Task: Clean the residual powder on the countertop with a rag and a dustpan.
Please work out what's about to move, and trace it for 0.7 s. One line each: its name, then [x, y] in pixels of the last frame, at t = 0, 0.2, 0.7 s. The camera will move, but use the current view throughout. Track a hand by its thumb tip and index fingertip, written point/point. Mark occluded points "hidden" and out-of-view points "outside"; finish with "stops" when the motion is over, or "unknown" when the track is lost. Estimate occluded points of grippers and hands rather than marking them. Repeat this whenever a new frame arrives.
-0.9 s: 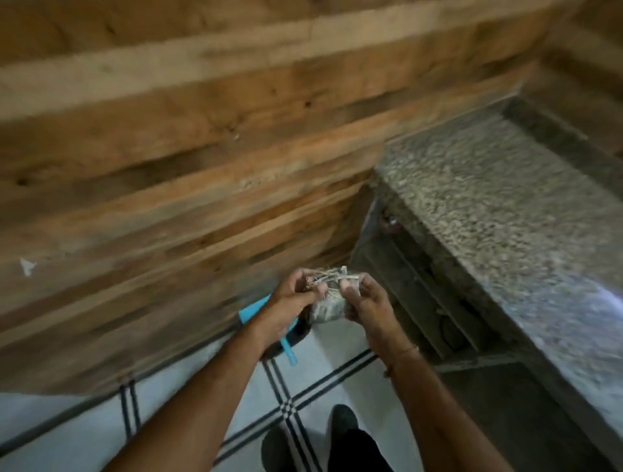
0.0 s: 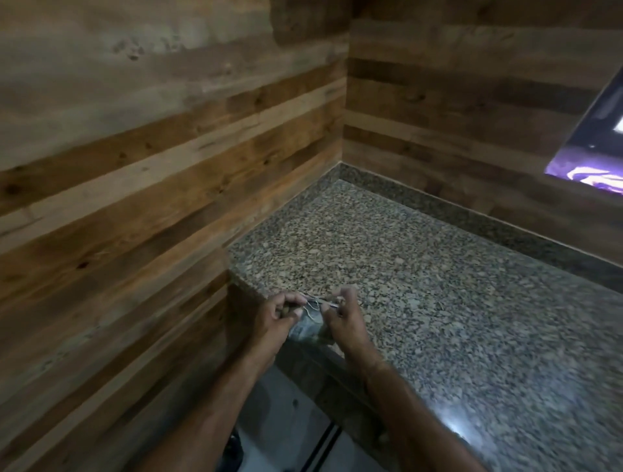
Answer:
small clear bag of cotton swabs: [311, 317] [315, 310] [315, 298]
left hand: [301, 314]/[305, 302] [311, 303]/[317, 291] [305, 304]/[308, 286]

